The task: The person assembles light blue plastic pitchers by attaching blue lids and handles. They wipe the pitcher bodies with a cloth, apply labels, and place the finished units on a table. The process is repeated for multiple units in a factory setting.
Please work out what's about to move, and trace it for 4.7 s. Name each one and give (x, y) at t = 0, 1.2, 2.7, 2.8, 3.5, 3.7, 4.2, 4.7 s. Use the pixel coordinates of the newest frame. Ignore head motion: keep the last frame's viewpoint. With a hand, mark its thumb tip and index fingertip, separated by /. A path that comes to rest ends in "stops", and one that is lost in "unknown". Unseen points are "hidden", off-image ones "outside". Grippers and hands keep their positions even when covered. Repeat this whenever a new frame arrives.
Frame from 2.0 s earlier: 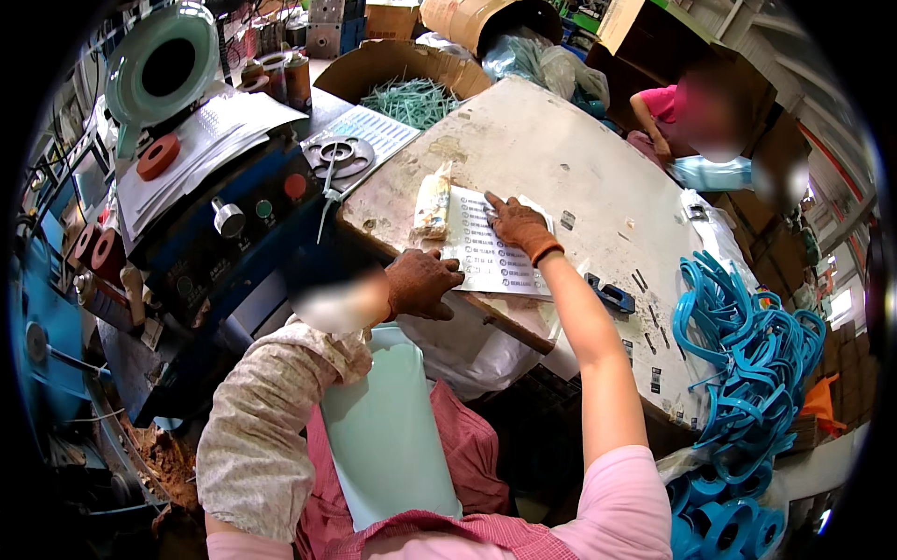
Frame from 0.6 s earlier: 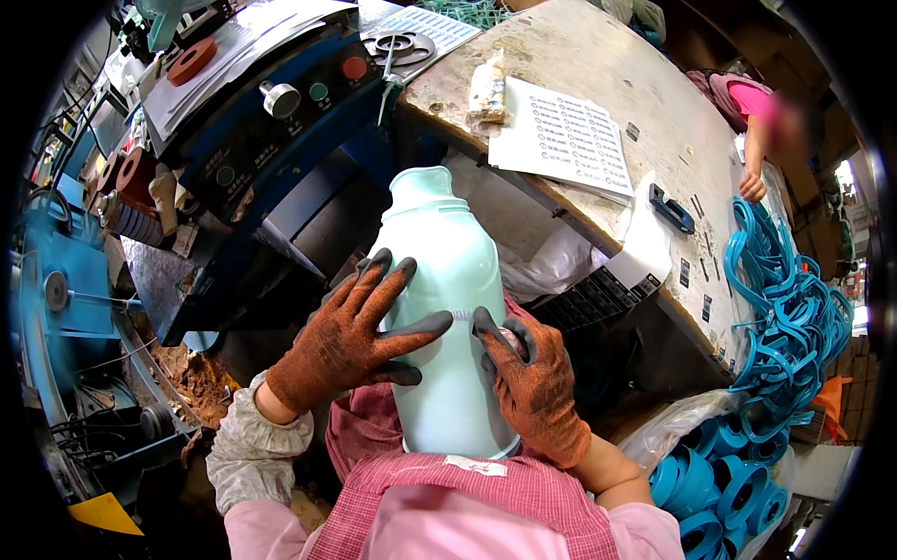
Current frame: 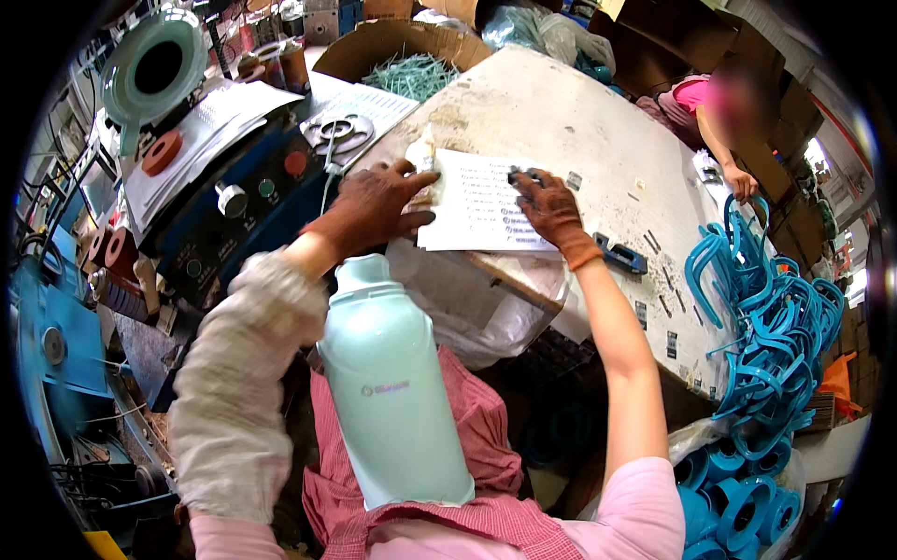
light blue pitcher with yellow print: (392, 389) (383, 396) (108, 98) (108, 94) (129, 95) (133, 95) (142, 96) (142, 96)
light blue pitcher with watermelon print: (151, 67) (126, 86) (390, 402) (390, 402) (390, 402) (390, 402) (415, 427) (405, 399)
round blue screw-on lid: hidden hidden hidden hidden hidden hidden (430, 276) (359, 292)
small tape-wrapped hand tool: (530, 178) (538, 196) stops
clear logo sticker: (385, 388) (365, 369) hidden hidden hidden hidden hidden hidden
left hand: (431, 232)/(436, 188) (175, 130)/(178, 74) (318, 295)/(320, 264) (299, 280)/(299, 248) (302, 261)/(301, 233) (274, 281)/(282, 257) (358, 329)/(328, 221) (317, 408)/(300, 235)
right hand: (519, 207)/(516, 179) (366, 281)/(323, 264) (164, 126)/(120, 96) (158, 123)/(116, 99) (703, 389)/(733, 378) (747, 478)/(770, 456) (518, 235)/(492, 227) (455, 275)/(438, 233)

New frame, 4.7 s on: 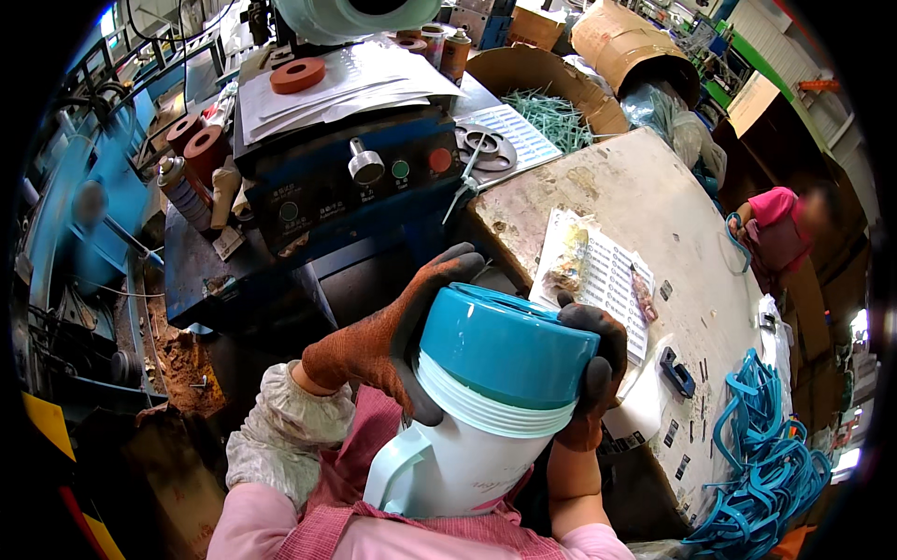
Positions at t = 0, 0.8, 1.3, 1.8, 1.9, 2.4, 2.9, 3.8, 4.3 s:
light blue pitcher with watermelon print: (469, 441) (469, 503) (437, 455) (409, 454) (405, 455) (401, 455) (400, 463) outside hidden
round blue screw-on lid: (507, 344) (537, 396) (484, 361) (403, 338) (393, 348) (378, 343) (392, 341) hidden hidden
left hand: (412, 438)/(469, 258) (488, 498)/(531, 395) (451, 397)/(478, 328) (394, 379)/(389, 309) (374, 409)/(358, 320) (378, 397)/(363, 317) (396, 369)/(393, 309) (271, 551)/(254, 547) (258, 554)/(241, 548)
right hand: (597, 366)/(590, 317) (554, 471)/(624, 383) (472, 384)/(518, 318) (462, 306)/(441, 291) (463, 304)/(426, 300) (419, 306)/(406, 287) (406, 307)/(403, 298) (662, 261)/(668, 245) (423, 377)/(399, 354)

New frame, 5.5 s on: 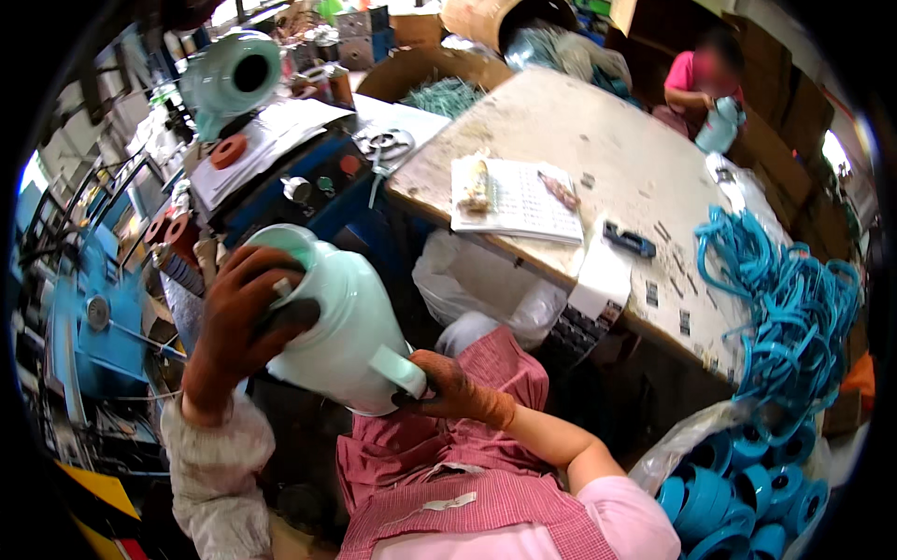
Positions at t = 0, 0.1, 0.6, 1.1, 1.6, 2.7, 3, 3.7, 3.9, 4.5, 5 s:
plain light blue pitcher: (336, 325) (323, 331) (369, 63) (438, 374) (440, 382) (411, 323) (421, 372) (418, 377) (412, 381) (408, 379) (421, 360)
small white ring: hidden hidden hidden (524, 304) (490, 348) hidden hidden hidden hidden hidden hidden
black rectangular label: hidden hidden hidden hidden hidden hidden (613, 316) (510, 427) (466, 435) (463, 443) hidden
left hand: (307, 316)/(295, 286) (290, 319)/(280, 295) (367, 88)/(364, 32) (470, 382)/(470, 317) (512, 394)/(471, 297) (356, 206)/(353, 171) (383, 251)/(399, 252) (376, 261)/(396, 268) (360, 272)/(378, 271) (352, 285)/(367, 283) (392, 238)/(383, 244)
right hand: (403, 405)/(402, 376) (412, 414)/(396, 382) (495, 306)/(500, 300) (537, 304)/(529, 305) (512, 377)/(493, 351) (617, 324)/(630, 297) (608, 318)/(620, 302) (517, 424)/(511, 408) (468, 433)/(460, 398) (479, 419)/(472, 379) (538, 189)/(535, 176)

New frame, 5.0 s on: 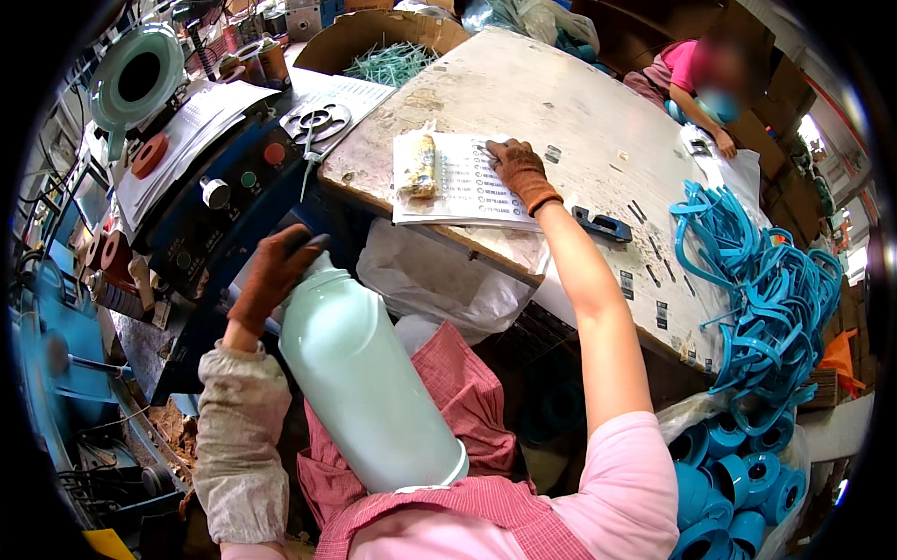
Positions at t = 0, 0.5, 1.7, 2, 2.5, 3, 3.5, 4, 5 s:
light blue pitcher with yellow print: (137, 77) (137, 77) (137, 77) (137, 77) (137, 77) (84, 108) (342, 369) (381, 364) (381, 364)
plain light blue pitcher: (367, 381) (379, 377) (356, 371) (363, 367) (375, 371) (300, 242) (177, 52) (108, 87) (136, 88)
small tape-wrapped hand tool: hidden hidden (439, 383) (439, 385) (545, 166) (554, 129) stops
left hand: (319, 243)/(310, 250) (361, 244)/(352, 229) (346, 431)/(344, 391) (347, 427)/(352, 379) (362, 423)/(402, 367) (117, 127)/(121, 115) (415, 445)/(414, 439) (293, 248)/(292, 218) (322, 261)/(335, 251)
right hand: (492, 162)/(488, 147) (475, 162)/(463, 140) (412, 408)/(385, 377) (412, 407)/(385, 375) (448, 188)/(448, 145) (442, 120)/(403, 69) (323, 58)/outside (136, 123)/(105, 102) (720, 431)/(734, 428)

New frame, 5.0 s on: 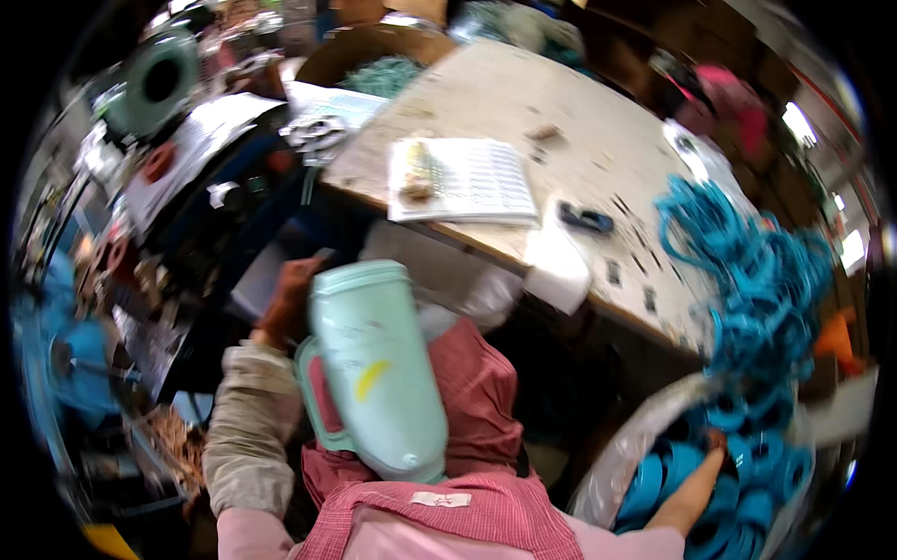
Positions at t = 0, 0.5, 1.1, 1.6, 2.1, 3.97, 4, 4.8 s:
light blue pitcher with yellow print: (376, 371) (376, 371) (376, 371) (388, 348) (388, 355) (374, 375) (373, 379) (322, 396)
round blue screw-on lid: hidden (751, 366) (383, 202) (323, 232) (316, 243) (342, 264) (335, 266) (383, 318)
left hand: (326, 258)/(338, 250) (307, 184)/(308, 184) (287, 294)/(285, 211) (277, 321)/(287, 215) (300, 311)/(281, 228) (331, 406)/(306, 401) (341, 413)/(322, 415) (332, 344)/(333, 318)
right hand: (720, 413)/(733, 409) (753, 386)/(775, 377) (426, 211)/(428, 173) (374, 202)/(367, 190) (354, 214)/(351, 194) (359, 240)/(345, 225) (364, 238)/(351, 227) (662, 277)/(669, 264)

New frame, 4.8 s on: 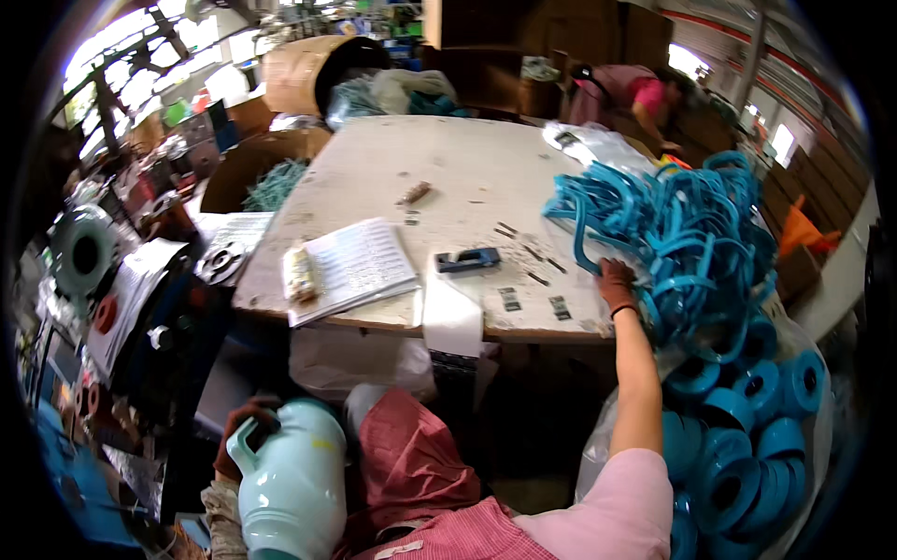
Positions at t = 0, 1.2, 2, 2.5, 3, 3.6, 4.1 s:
light blue pitcher with yellow print: (294, 483) (292, 518) (274, 549) (275, 469) (410, 151) (489, 91) (459, 98)
round blue screw-on lid: (308, 407) hidden hidden hidden (439, 286) (489, 153) (453, 150)
blue U-shaped handle: (582, 238) (257, 427) (254, 451) (164, 396) (395, 228) (454, 135) (488, 88)
small tape-wrapped hand tool: (415, 193) (415, 193) (415, 193) (415, 193) (415, 193) (415, 193) (363, 222)
left hand: (273, 438)/(267, 416) (234, 498)/(265, 466) (275, 494)/(291, 482) (213, 492)/(203, 464) (265, 417)/(264, 390) (256, 460)/(253, 451) (306, 350)/(296, 323)
right hand: (597, 277)/(601, 261) (342, 442)/(327, 426) (357, 442)/(339, 427) (309, 392)/(281, 367) (532, 136)/(528, 117) (490, 146)/(497, 125) (368, 233)/(373, 220)

